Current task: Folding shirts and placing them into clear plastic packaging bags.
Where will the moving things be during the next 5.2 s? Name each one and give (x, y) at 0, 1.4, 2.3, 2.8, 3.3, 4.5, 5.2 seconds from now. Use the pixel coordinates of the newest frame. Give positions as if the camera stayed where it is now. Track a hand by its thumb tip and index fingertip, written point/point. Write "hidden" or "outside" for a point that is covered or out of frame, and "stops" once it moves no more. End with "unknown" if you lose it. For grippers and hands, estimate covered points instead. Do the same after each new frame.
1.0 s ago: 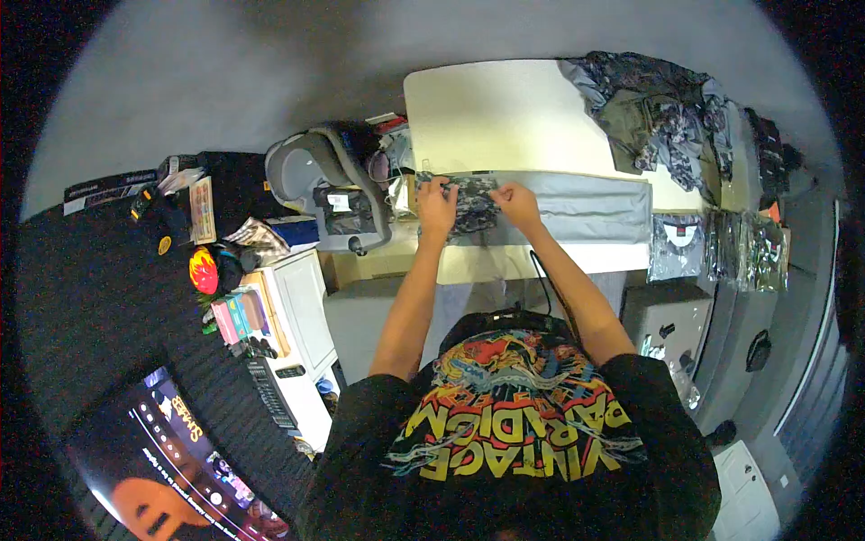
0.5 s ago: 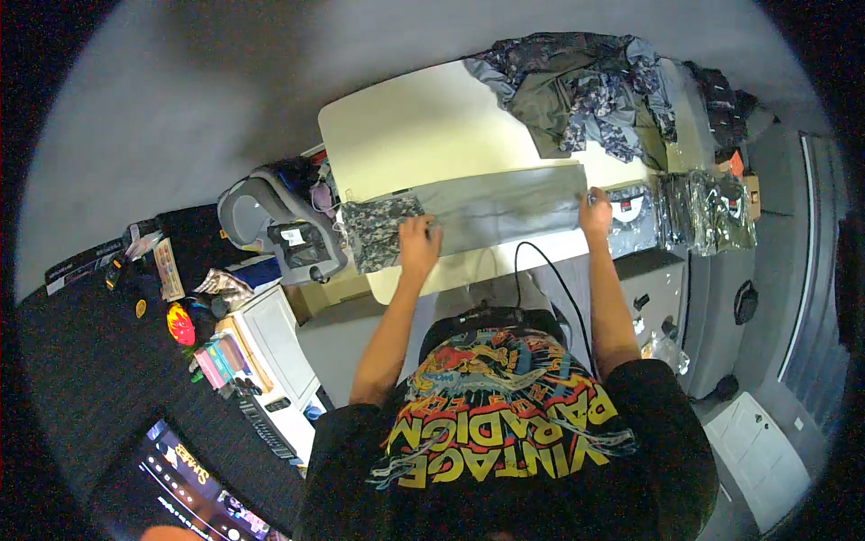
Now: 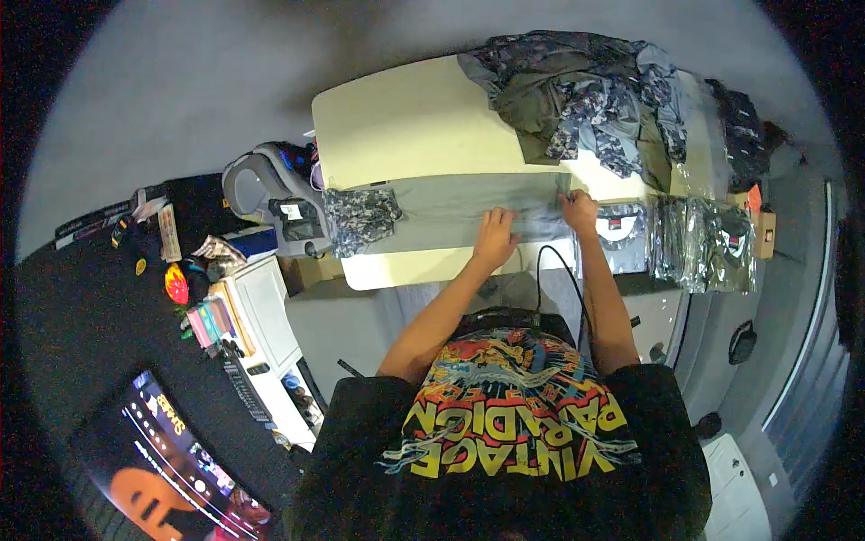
grey-green shirt with camouflage sleeves: (449, 212) (419, 211) (419, 213) (465, 209) (432, 211) (440, 206) (436, 216)
left hand: (518, 235)/(516, 214) (382, 204)/(375, 197) (378, 216)/(366, 197) (434, 217)/(428, 193) (412, 206)/(413, 195) (433, 219)/(426, 186) (434, 238)/(415, 234)
right hand: (561, 196)/(574, 198) (467, 187)/(479, 181) (481, 193)/(496, 199) (514, 191)/(527, 194) (415, 212)/(422, 199) (433, 215)/(432, 185) (433, 190)/(406, 175)

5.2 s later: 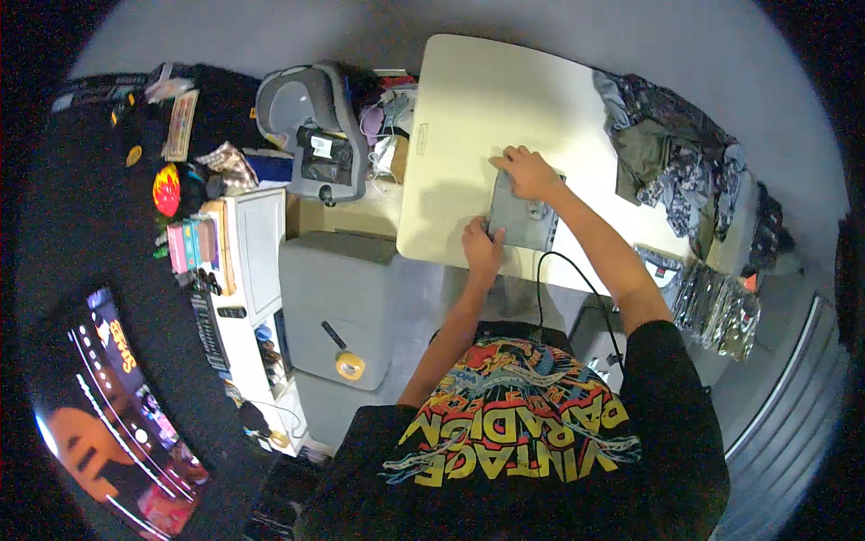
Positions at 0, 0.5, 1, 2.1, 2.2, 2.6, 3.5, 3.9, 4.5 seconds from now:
grey-green shirt with camouflage sleeves: (523, 210) (508, 192) (469, 167) (485, 166) stops
clear plastic packaging bag: hidden hidden hidden (755, 244) (755, 244) (744, 231) (781, 266) (749, 343) (507, 360)
left hand: (501, 229)/(480, 217) (497, 219)/(485, 211) (470, 227)/(470, 215) (411, 269)/(406, 270) (401, 282)/(398, 286) (409, 314)/(400, 311) (479, 260)/(475, 254) (614, 161)/(608, 180) (432, 179)/(444, 173)
right hand: (519, 181)/(498, 155) (531, 168)/(519, 158) (527, 172)/(518, 162) (687, 208)/(684, 213) (705, 214)/(704, 220) (710, 233)/(713, 238) (771, 244)/(773, 246) (700, 286)/(717, 297) (627, 299)/(638, 326)

